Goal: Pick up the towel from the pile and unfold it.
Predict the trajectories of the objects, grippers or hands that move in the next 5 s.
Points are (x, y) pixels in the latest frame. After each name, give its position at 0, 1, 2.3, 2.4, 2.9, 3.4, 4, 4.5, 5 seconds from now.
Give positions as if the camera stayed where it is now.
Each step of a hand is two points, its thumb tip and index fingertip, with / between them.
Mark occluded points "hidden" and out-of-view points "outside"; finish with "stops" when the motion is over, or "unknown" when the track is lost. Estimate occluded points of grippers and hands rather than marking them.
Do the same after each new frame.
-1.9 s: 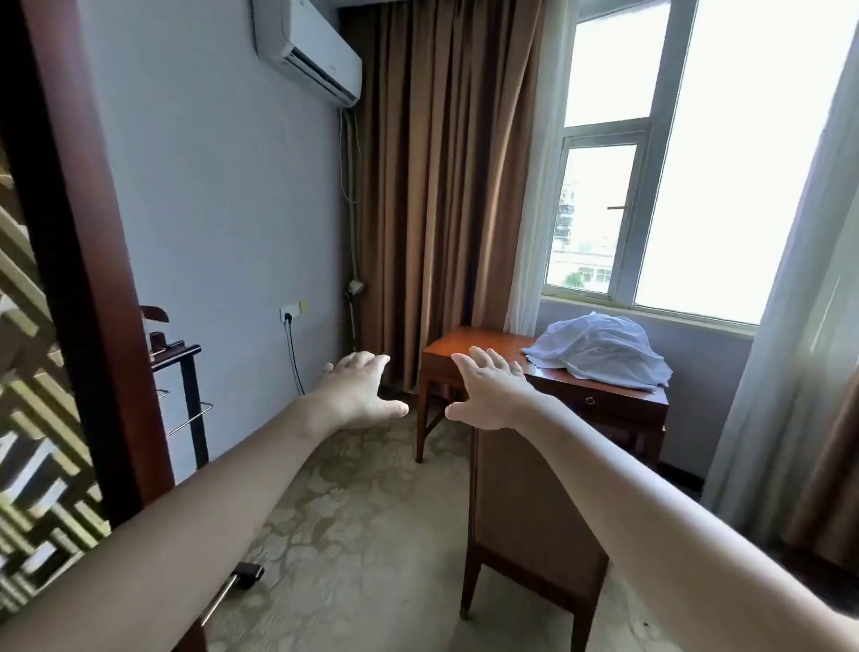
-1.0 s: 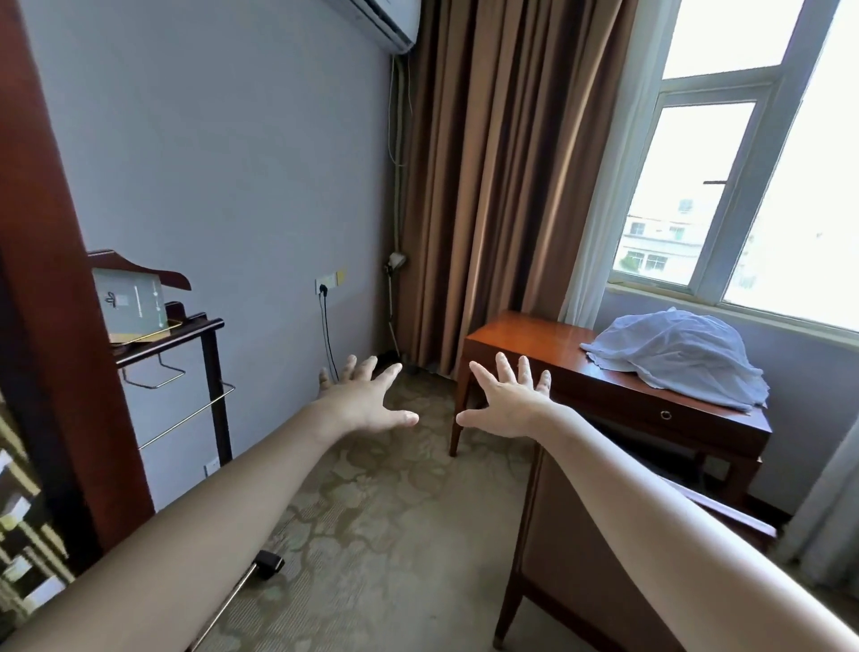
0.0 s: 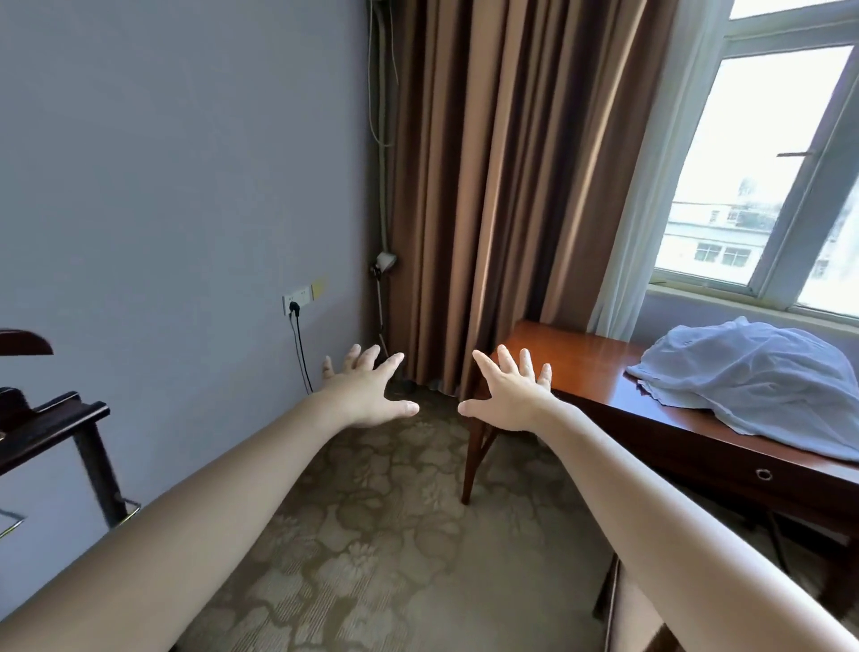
white towel with red flower emblem: (758, 376) (758, 376) (758, 376) (758, 376) (758, 376) (758, 376) (753, 371) (754, 373) (763, 359)
left hand: (417, 403)/(399, 348) (521, 310)/(523, 286) (663, 301)/(668, 284) (671, 303)/(675, 288) (705, 311)/(713, 298) (734, 322)/(738, 309) (756, 348)/(735, 328) (753, 352)/(733, 344) (747, 337)/(738, 334)
right hand: (459, 403)/(475, 346) (543, 315)/(561, 293) (683, 306)/(704, 290) (693, 309)/(714, 293) (735, 319)/(759, 307) (768, 330)/(791, 320) (776, 348)/(808, 343) (776, 357)/(803, 352) (801, 347)/(798, 345)

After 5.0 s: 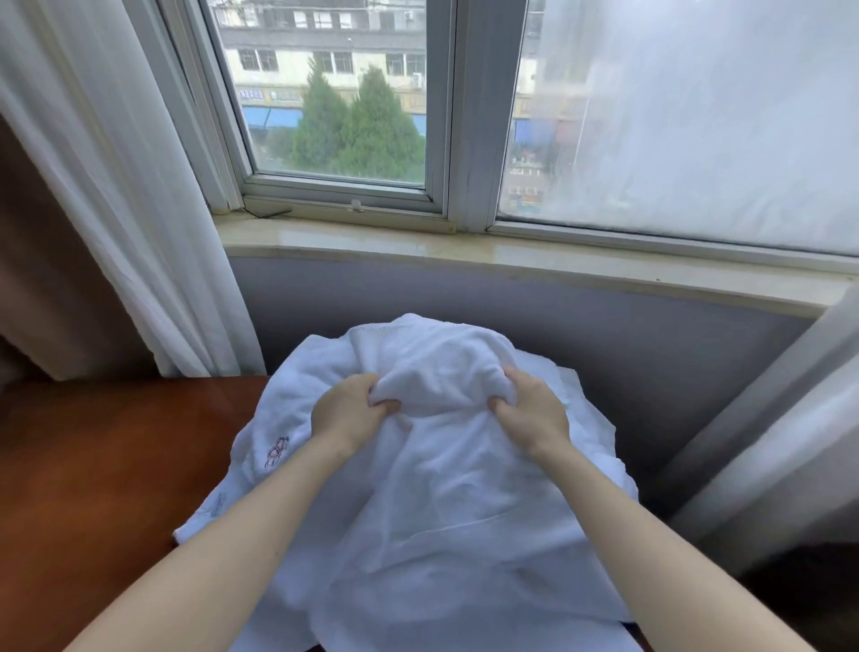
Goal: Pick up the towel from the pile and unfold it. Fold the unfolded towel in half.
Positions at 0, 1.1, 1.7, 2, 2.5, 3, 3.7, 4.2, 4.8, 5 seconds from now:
white towel with red flower emblem: (432, 450) (86, 445) (43, 423) (110, 479) (131, 494) (133, 475) (75, 442) stops
white towel with red flower emblem: hidden (417, 398) (417, 398) (417, 398) (417, 398) (417, 398) (417, 398) (417, 398) (417, 398) (436, 464)
left hand: (394, 397)/(370, 407) outside outside outside outside outside (124, 434)/(126, 375) (319, 433)/(313, 370) (410, 449)/(400, 371) (410, 456)/(404, 368)
right hand: (496, 397)/(492, 390) outside outside (18, 400)/(35, 368) (54, 424)/(64, 384) (42, 423)/(64, 381) (182, 424)/(197, 372) (381, 423)/(392, 369) (460, 449)/(485, 372) (459, 478)/(481, 381)

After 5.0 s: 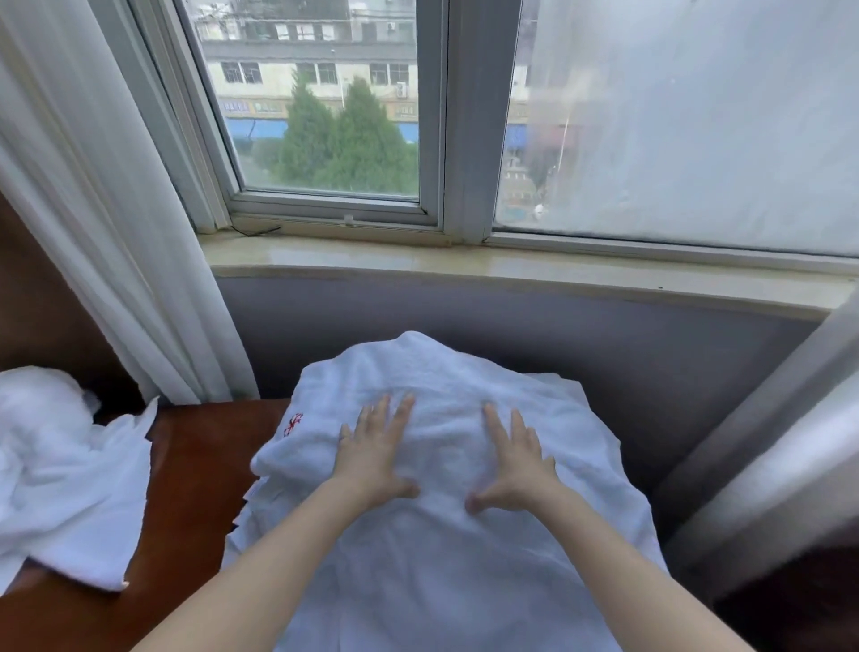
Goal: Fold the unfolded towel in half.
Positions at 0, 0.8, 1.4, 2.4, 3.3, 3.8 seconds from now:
white towel with red flower emblem: (440, 484) (441, 471) (308, 452) outside (46, 525) (15, 517)
left hand: (418, 486)/(408, 392) (384, 425)/(374, 438) (119, 361)/(139, 389) outside outside outside
right hand: (470, 508)/(488, 402) (481, 455)/(486, 391) (234, 405)/(249, 331) outside (22, 513)/outside (50, 525)/(44, 468)

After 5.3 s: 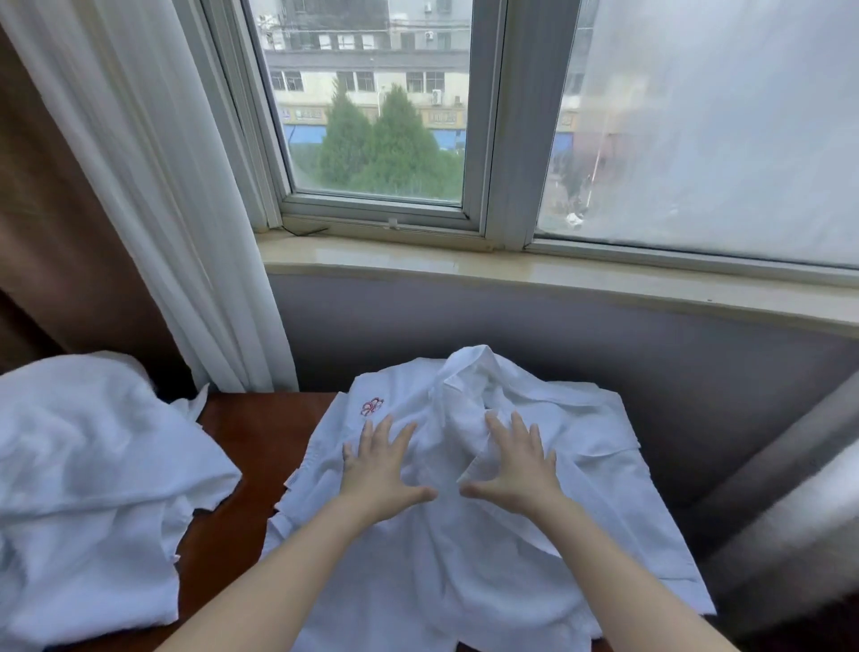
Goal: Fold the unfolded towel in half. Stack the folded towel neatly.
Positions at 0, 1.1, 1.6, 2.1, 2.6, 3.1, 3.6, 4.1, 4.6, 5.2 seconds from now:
white towel with red flower emblem: (470, 491) (452, 500) (369, 499) (72, 571) outside (66, 568) (85, 527) (60, 529) stops
left hand: (435, 488)/(411, 416) (439, 461)/(420, 457) (326, 447)/(302, 431) outside outside outside outside outside (139, 574)/(123, 504) (383, 523)/(369, 453)
right hand: (461, 487)/(489, 410) (461, 462)/(473, 424) (339, 454)/(345, 395) outside outside (32, 549)/(10, 512) (53, 509)/(32, 477) (56, 563)/(50, 500) (214, 551)/(216, 482) (460, 528)/(470, 463)

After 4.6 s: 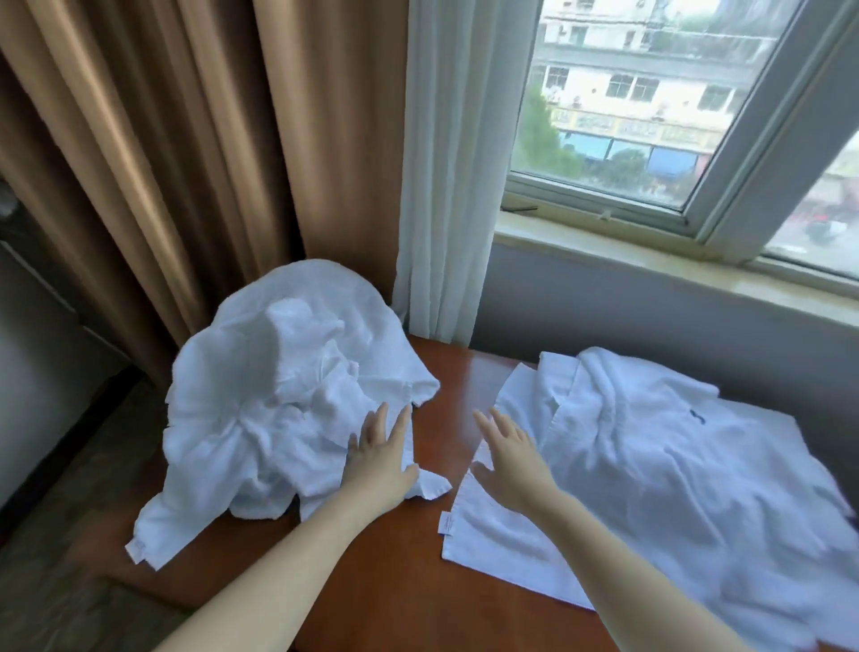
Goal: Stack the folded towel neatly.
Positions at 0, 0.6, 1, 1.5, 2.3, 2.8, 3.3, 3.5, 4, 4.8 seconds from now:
white towel with purple flower emblem: (664, 470) (664, 470) (664, 470) (650, 457) (686, 447) (541, 390) (325, 381) (275, 365) (295, 390) (288, 389)
left hand: (414, 457)/(405, 399) (621, 477)/(610, 415) (627, 456)/(614, 402) (635, 451)/(580, 390) (674, 410)/(642, 405) (538, 347)/(487, 318) (276, 335)/(227, 309) (204, 318)/(154, 297) (270, 382)/(254, 337) (380, 379)/(376, 341)
right hand: (473, 457)/(475, 403) (704, 502)/(713, 449) (725, 480)/(733, 431) (683, 476)/(702, 418) (721, 436)/(729, 430) (576, 375)/(596, 300) (344, 344)/(347, 273) (286, 324)/(281, 260) (303, 384)/(291, 337) (430, 389)/(434, 352)

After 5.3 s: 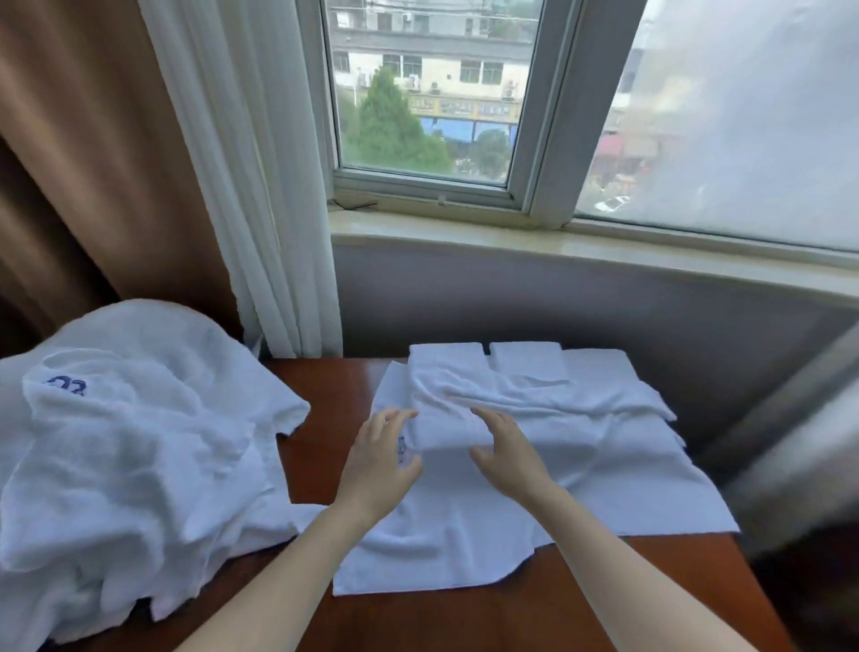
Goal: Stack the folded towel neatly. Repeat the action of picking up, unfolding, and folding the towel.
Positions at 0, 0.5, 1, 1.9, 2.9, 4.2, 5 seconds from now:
white towel with purple flower emblem and tag: (517, 464) (517, 464) (509, 468) (537, 429) (527, 409) (511, 581) (511, 606)
left hand: (419, 450)/(415, 408) (488, 525)/(481, 485) (473, 593)/(471, 562) (518, 422)/(500, 407) (494, 342)/(473, 377) outside (544, 504)/(550, 472)
right hand: (475, 445)/(473, 404) (544, 499)/(534, 462) (568, 568)/(547, 553) (575, 433)/(577, 446) (619, 401)/(619, 410) outside (648, 524)/(635, 488)

